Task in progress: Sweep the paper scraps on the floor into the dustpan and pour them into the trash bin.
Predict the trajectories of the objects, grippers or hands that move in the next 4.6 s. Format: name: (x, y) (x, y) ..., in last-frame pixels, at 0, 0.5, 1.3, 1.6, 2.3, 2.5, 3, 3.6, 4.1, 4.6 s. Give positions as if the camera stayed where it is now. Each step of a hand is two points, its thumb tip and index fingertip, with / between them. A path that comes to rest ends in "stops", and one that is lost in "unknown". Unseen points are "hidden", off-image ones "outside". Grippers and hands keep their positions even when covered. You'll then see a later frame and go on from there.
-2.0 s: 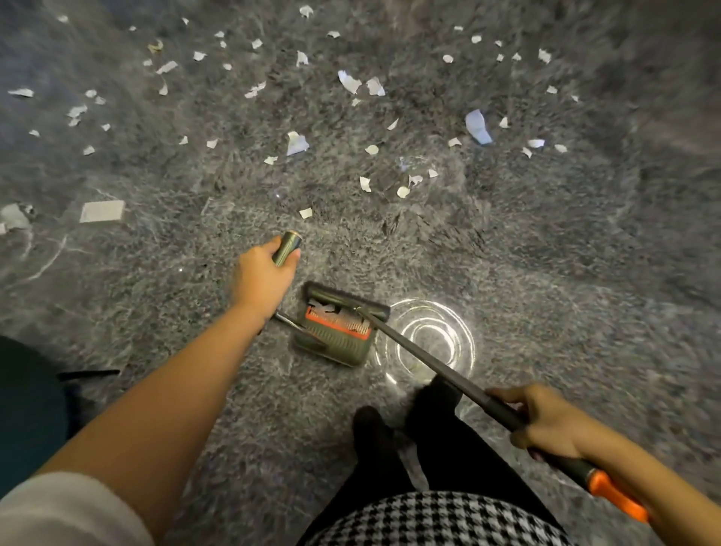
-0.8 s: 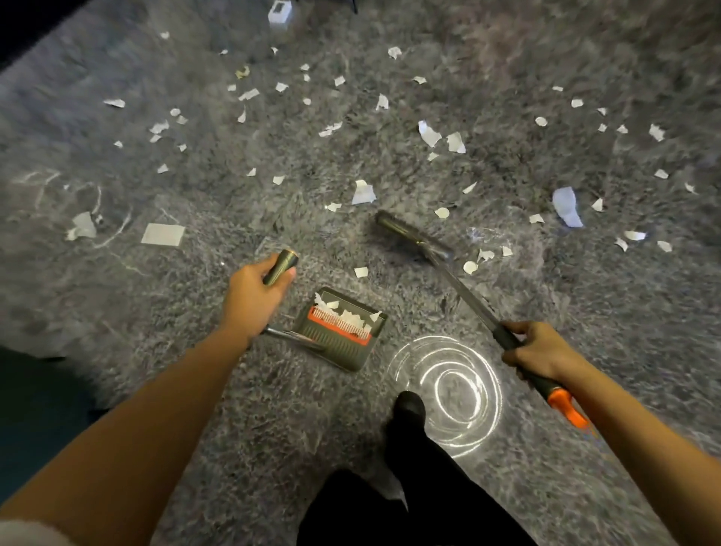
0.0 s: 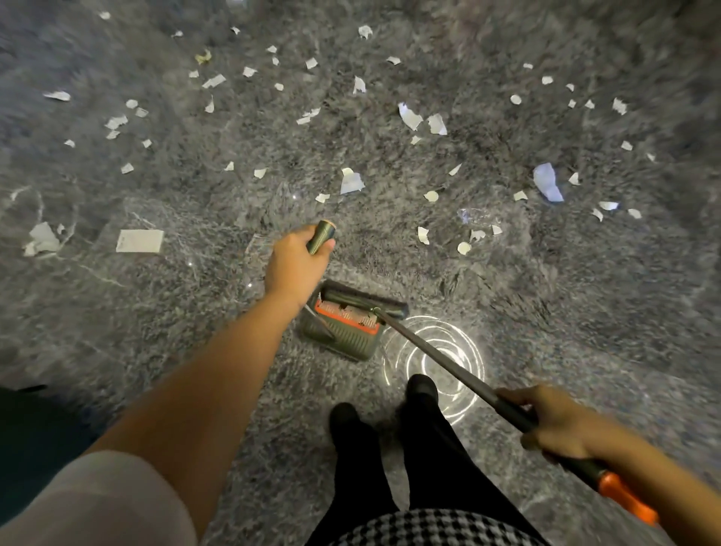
green long-handled dustpan with orange comb: (342, 324) (284, 335) (48, 253) (1, 231) outside outside outside outside (20, 11) (191, 28)
broom with orange handle tip: (445, 361) (400, 334) (159, 159) (103, 138) (60, 181) (62, 188) (45, 171) (27, 35) outside (258, 79)
flat white rectangular card box: (140, 240) (140, 240) (140, 240) (140, 240) outside outside outside outside outside (196, 1)
left hand: (331, 239)/(325, 230) (210, 255)/(205, 246) outside outside outside outside outside outside outside outside
right hand: (525, 442)/(490, 392) (477, 406)/(443, 361) (206, 172)/(197, 164) (139, 143)/(137, 134) (94, 181)/(98, 181) (92, 179)/(93, 179) (84, 165)/(80, 163) (76, 55)/(55, 41) (96, 51)/(72, 38) (238, 170)/(232, 139)

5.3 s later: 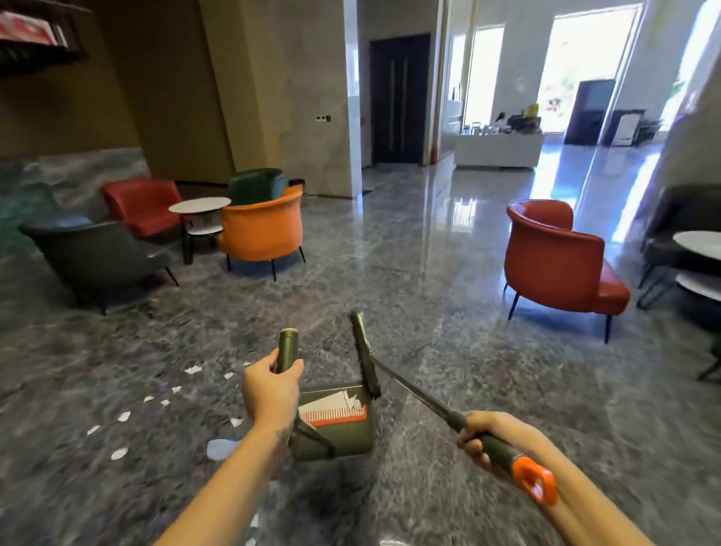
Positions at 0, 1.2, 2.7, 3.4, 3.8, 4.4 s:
green long-handled dustpan with orange comb: (332, 422) (342, 207) (325, 164) (317, 154) (307, 154) (295, 150)
broom with orange handle tip: (419, 394) (366, 200) (337, 162) (327, 153) (317, 152) (304, 151)
flat white rectangular card box: (327, 405) (341, 222) (325, 175) (315, 164) (306, 163) (293, 159)
left hand: (300, 361)/(296, 366) (336, 193)/(335, 191) (322, 158)/(322, 159) (313, 150)/(313, 148) (303, 150)/(303, 149) (290, 146)/(291, 145)
right hand: (461, 442)/(457, 431) (376, 206)/(375, 204) (342, 164)/(342, 162) (332, 155)/(332, 154) (322, 154)/(321, 152) (308, 152)/(308, 152)

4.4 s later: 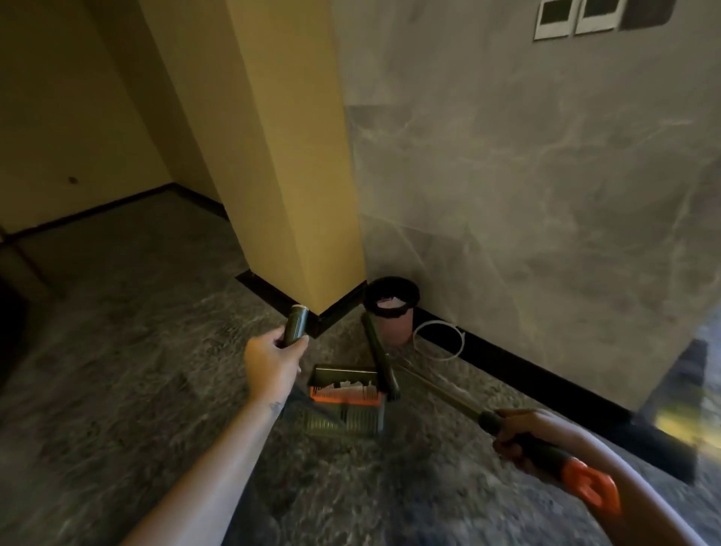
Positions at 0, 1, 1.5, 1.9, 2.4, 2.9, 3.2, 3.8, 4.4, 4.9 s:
green long-handled dustpan with orange comb: (346, 401) (294, 216) (306, 210) (306, 223) (314, 230) (313, 227) (312, 223) (308, 216) (296, 211) (306, 205)
broom with orange handle tip: (445, 395) (325, 234) (326, 226) (323, 249) (329, 255) (331, 257) (333, 254) (328, 239) (325, 234) (335, 240)
flat white rectangular card box: (340, 392) (303, 217) (313, 218) (312, 233) (316, 244) (316, 241) (316, 236) (318, 227) (303, 224) (314, 221)
left hand: (306, 335)/(305, 337) (304, 202)/(312, 198) (301, 232)/(312, 230) (295, 246)/(310, 244) (294, 253)/(300, 248) (289, 257)/(291, 247) (285, 255)/(288, 250) (296, 236)/(303, 233) (303, 215)/(316, 203) (300, 235)/(314, 240)
right hand: (496, 444)/(492, 442) (320, 250)/(332, 250) (327, 239)/(328, 240) (314, 264)/(326, 266) (320, 265)/(330, 272) (320, 272)/(331, 278) (319, 271)/(330, 277) (318, 253)/(331, 260) (316, 250)/(325, 253) (325, 259)/(338, 259)

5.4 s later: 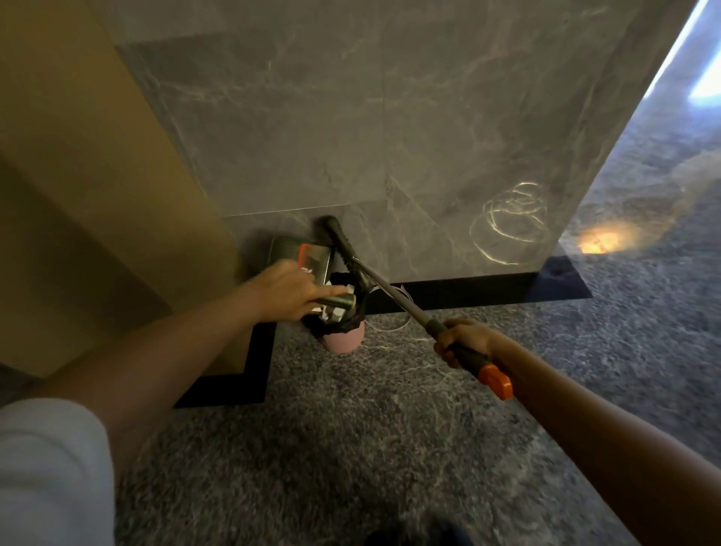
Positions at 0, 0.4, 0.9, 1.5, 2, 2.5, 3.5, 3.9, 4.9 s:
green long-handled dustpan with orange comb: (301, 262) (303, 269) (311, 266) (293, 283) (282, 293) (274, 336) (529, 351) outside hidden
broom with orange handle tip: (404, 303) (404, 300) (407, 303) (403, 311) (404, 312) (399, 323) (691, 406) outside hidden
left hand: (326, 299)/(354, 281) (315, 327)/(347, 316) (310, 307)/(342, 293) (279, 304)/(312, 278) (264, 265)/(267, 231) (178, 255)/(159, 225) (531, 213)/(522, 183) outside unknown
right hand: (435, 345)/(430, 326) (434, 346)/(429, 326) (436, 346)/(430, 330) (433, 352)/(428, 336) (435, 355)/(430, 343) (434, 362)/(429, 359) outside outside unknown

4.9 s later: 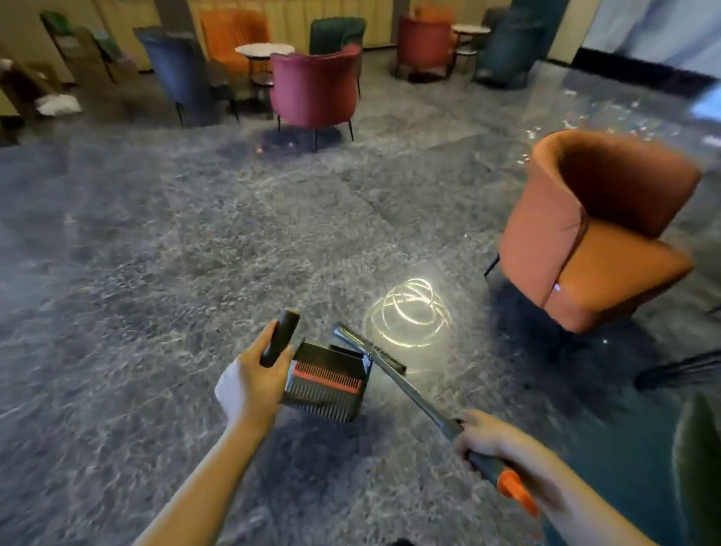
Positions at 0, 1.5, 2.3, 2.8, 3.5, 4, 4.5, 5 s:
green long-handled dustpan with orange comb: (327, 382) (469, 85) (519, 60) (540, 62) (541, 63) (539, 66) stops
broom with orange handle tip: (421, 402) (489, 102) (532, 75) (554, 71) (562, 73) (552, 86) (538, 82) (542, 71)
small triangular white paper scrap: hidden (552, 160) (552, 160) (552, 160) (552, 160) (558, 79) (548, 71) (537, 63)
oval white paper scrap: hidden (533, 161) (533, 161) (533, 161) (533, 161) (533, 161) (535, 118) (538, 66)
left hand: (289, 342)/(270, 317) (466, 72)/(465, 66) (518, 53)/(521, 48) (537, 56)/(541, 51) (543, 59)/(547, 57) stops
right hand: (464, 457)/(456, 446) (488, 109)/(488, 107) (531, 78)/(532, 79) (553, 73)/(554, 72) (558, 76)/(558, 74) (543, 86)/(543, 90) (533, 79)/(535, 85) (541, 68)/(544, 74)

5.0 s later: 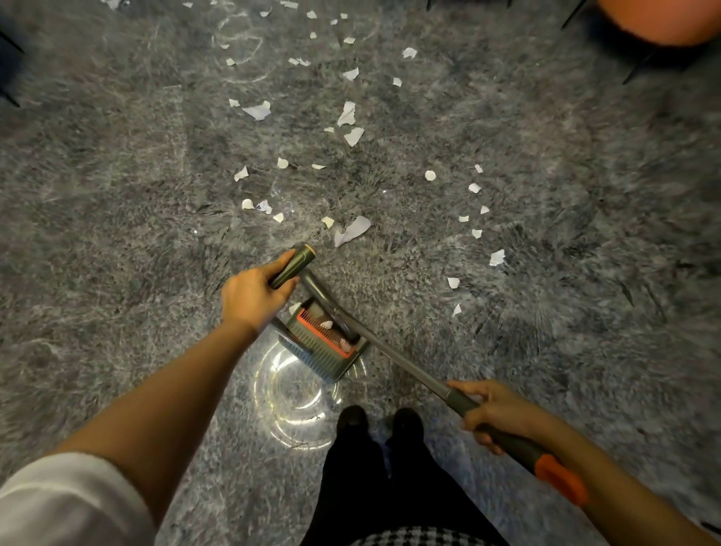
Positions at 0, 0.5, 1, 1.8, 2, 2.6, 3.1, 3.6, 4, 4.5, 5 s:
green long-handled dustpan with orange comb: (324, 339) (333, 332) (337, 348) (180, 388) (168, 391) (169, 399) (325, 333) (485, 275) (492, 264) (477, 261) (500, 233)
broom with orange handle tip: (409, 367) (457, 340) (442, 330) (298, 372) (280, 396) (272, 437) (454, 387) (586, 324) (543, 326) (533, 332) (597, 270)
oval white paper scrap: (327, 324) (339, 318) (338, 333) (185, 373) (173, 376) hidden hidden hidden hidden hidden hidden
small angular white paper scrap: (453, 283) (453, 283) (453, 283) (453, 283) (453, 283) (453, 283) (453, 283) (453, 283) (520, 251) hidden hidden
tiny pointed white paper scrap: (456, 310) (456, 310) (456, 310) (456, 310) (456, 310) (456, 310) (456, 310) (456, 310) (526, 275) hidden hidden
left hand: (295, 276)/(287, 249) (310, 278)/(305, 247) (247, 303)/(231, 275) (132, 327)/(123, 297) (125, 324)/(117, 295) (135, 331)/(130, 298) (309, 266)/(315, 235) (464, 225)/(472, 201) (506, 210)/(514, 192) (490, 203)/(499, 184) (503, 164)/(505, 143)
right hand: (464, 424)/(441, 380) (495, 412)/(481, 379) (475, 385)/(463, 368) (313, 431)/(310, 414) (301, 472)/(302, 451) (327, 535)/(309, 476) (477, 480)/(467, 441) (591, 379)/(582, 365) (542, 380)/(536, 373) (562, 408)/(543, 381) (618, 333)/(607, 310)

